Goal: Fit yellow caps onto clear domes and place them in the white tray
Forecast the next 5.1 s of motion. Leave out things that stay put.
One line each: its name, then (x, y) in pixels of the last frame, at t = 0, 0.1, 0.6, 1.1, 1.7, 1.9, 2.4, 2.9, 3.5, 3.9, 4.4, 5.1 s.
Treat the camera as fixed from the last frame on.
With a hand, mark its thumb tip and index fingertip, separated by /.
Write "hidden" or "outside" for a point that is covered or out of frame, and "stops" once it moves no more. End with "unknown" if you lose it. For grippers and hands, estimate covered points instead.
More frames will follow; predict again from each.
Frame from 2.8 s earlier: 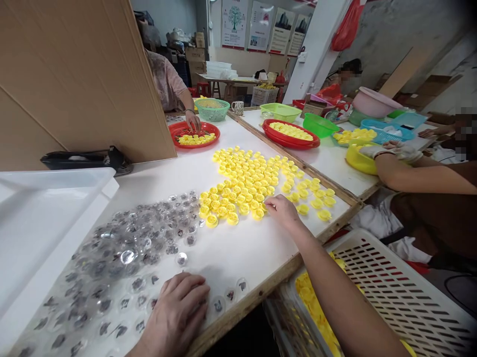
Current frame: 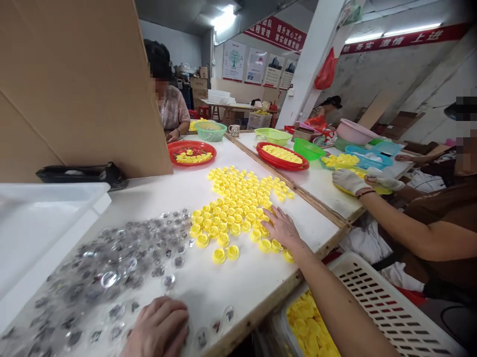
yellow plastic cap: (288, 256) (282, 261) (247, 287) (227, 303) (197, 315) (120, 340) (86, 319) (88, 323) (94, 326) (88, 331) (79, 347) (72, 344)
clear printed dome: hidden hidden hidden hidden hidden hidden hidden (154, 278) (131, 303) (110, 318) (91, 338) (88, 331)
bunch of yellow caps: (267, 235) (261, 238) (233, 253) (215, 267) (199, 264) stops
left hand: (186, 327)/(189, 323) (184, 325)/(187, 324) (161, 315)/(173, 310) (160, 322)/(171, 309) (139, 347)/(152, 326) (118, 332)/(140, 313) (83, 312)/(99, 299) (87, 315)/(100, 303) (93, 317)/(105, 309) (89, 321)/(100, 313) (90, 325)/(110, 317) (75, 334)/(98, 315)
right hand: (263, 222)/(264, 210) (259, 224)/(260, 212) (230, 236)/(236, 223) (220, 245)/(223, 231) (201, 319)/(192, 311) (130, 342)/(123, 329) (164, 273)/(162, 276) (154, 282)/(148, 274) (134, 310)/(129, 297) (116, 324)/(108, 311) (99, 341)/(80, 335) (104, 332)/(80, 323)

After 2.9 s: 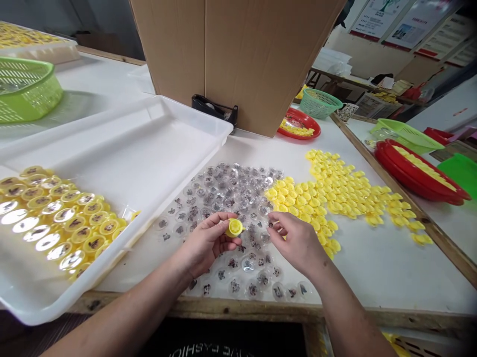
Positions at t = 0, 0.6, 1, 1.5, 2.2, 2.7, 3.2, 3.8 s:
yellow plastic cap: (234, 228) (239, 233) (239, 234) (237, 242) (241, 239) (241, 244) (240, 247) (242, 237)
clear printed dome: (271, 224) (259, 233) (252, 235) (243, 241) (250, 238) (247, 243) (244, 247) (244, 241)
left hand: (230, 222)/(235, 218) (236, 226)/(238, 224) (237, 227)/(239, 226) (243, 232)/(245, 233) (238, 232)/(246, 228) (241, 235)/(248, 236) (242, 235)/(244, 241) (249, 245)/(244, 235)
right hand: (272, 228)/(266, 218) (264, 240)/(259, 227) (259, 243)/(253, 230) (250, 247)/(240, 235) (261, 245)/(249, 228) (255, 247)/(241, 231) (253, 249)/(236, 235) (248, 246)/(248, 230)

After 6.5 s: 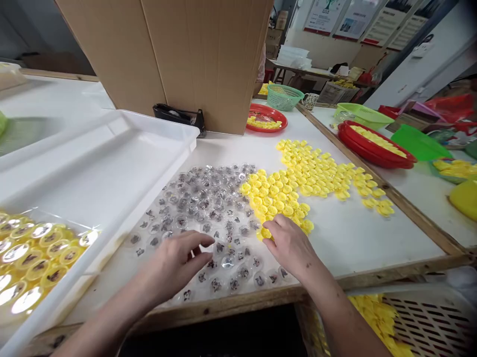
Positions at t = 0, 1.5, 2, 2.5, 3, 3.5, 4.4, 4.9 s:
yellow plastic cap: (265, 233) hidden hidden (219, 232) (221, 230) (222, 230) (227, 234) (226, 237)
clear printed dome: hidden hidden hidden hidden (260, 250) (255, 250) (231, 232) (230, 235)

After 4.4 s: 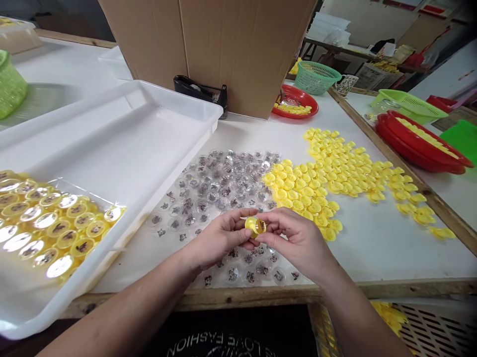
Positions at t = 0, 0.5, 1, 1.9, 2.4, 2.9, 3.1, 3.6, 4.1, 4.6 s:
yellow plastic cap: (253, 226) (253, 230) (253, 226) (251, 226) (252, 223) (253, 226) (166, 174) (100, 202) (113, 216) (113, 216)
clear printed dome: (260, 226) (260, 229) (260, 229) (256, 230) (253, 229) (252, 232) (166, 179) (141, 196) (113, 215) (113, 215)
left hand: (259, 233)/(262, 215) (259, 230)/(260, 224) (259, 231)/(257, 219) (258, 229)/(260, 218) (262, 233)/(257, 223) (256, 232)/(252, 218) (169, 183)/(169, 172) (93, 206)/(114, 198) (111, 181)/(119, 173) (254, 243)/(259, 243)
right hand: (260, 232)/(255, 221) (261, 234)/(255, 222) (263, 234)/(256, 220) (261, 232)/(253, 221) (260, 233)/(261, 218) (256, 233)/(257, 219) (262, 228)/(264, 213) (265, 229)/(269, 213) (307, 230)/(301, 229) (304, 231)/(310, 232)

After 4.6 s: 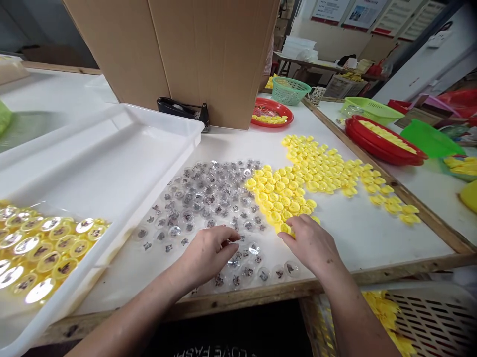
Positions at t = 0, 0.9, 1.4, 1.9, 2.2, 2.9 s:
yellow plastic cap: (284, 230) (223, 228) (233, 237) stops
clear printed dome: hidden (260, 227) (236, 235) stops
left hand: (235, 245)/(240, 244) (223, 224)/(227, 220) (231, 231)/(240, 225) (235, 232)/(239, 228) (236, 239)/(239, 229) (237, 238)/(236, 229)
right hand: (285, 230)/(290, 230) (262, 230)/(259, 228) (241, 234)/(235, 222) (238, 240)/(233, 234) (240, 246)/(235, 235) (241, 240)/(235, 234)

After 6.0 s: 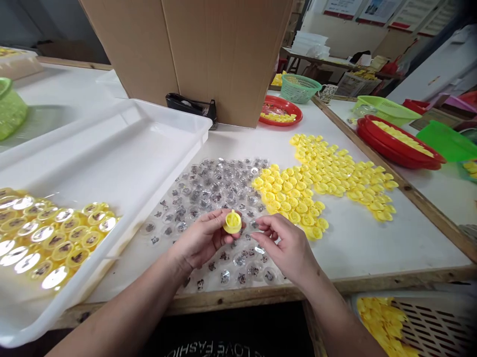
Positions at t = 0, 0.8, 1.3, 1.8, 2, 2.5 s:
yellow plastic cap: (233, 222) (238, 225) (239, 228) (240, 232) (239, 232) (239, 227)
clear printed dome: (254, 226) (252, 226) (246, 228) stops
left hand: (232, 215)/(238, 215) (236, 221)/(239, 215) (243, 226)/(243, 220) (245, 232)/(244, 224) (245, 231)/(244, 225) (248, 233)/(246, 220)
right hand: (252, 234)/(253, 225) (259, 230)/(248, 222) (245, 232)/(240, 222) (247, 237)/(242, 230) stops

